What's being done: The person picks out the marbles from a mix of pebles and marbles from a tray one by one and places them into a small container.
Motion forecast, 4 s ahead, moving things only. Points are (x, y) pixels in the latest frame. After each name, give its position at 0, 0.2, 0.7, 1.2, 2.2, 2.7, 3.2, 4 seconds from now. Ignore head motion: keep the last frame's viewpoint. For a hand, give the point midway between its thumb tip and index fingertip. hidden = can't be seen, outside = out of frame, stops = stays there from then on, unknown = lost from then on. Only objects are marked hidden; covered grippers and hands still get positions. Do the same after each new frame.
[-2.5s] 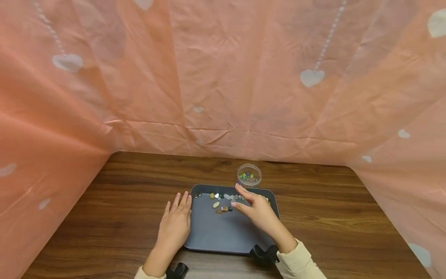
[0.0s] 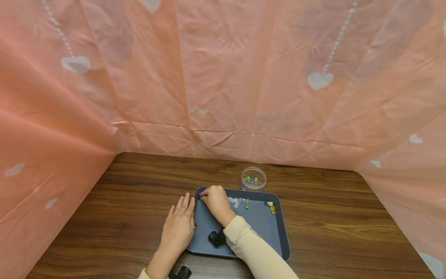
dark green glass marble: (200, 199) (199, 201) (214, 189) (230, 177) (260, 171) (256, 175) (255, 177) hidden
right hand: (204, 196) (203, 198) (210, 186) (238, 175) (264, 170) (260, 174) (259, 176) (278, 178)

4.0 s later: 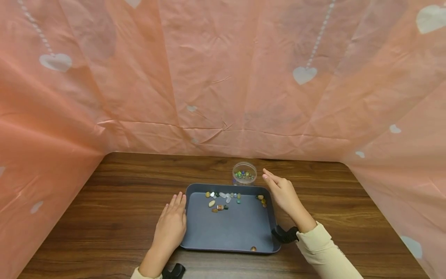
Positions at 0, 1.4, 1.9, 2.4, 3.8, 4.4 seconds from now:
left hand: (190, 204) (190, 204) (193, 202) (236, 219) (260, 248) (261, 249)
right hand: (268, 172) (272, 209) stops

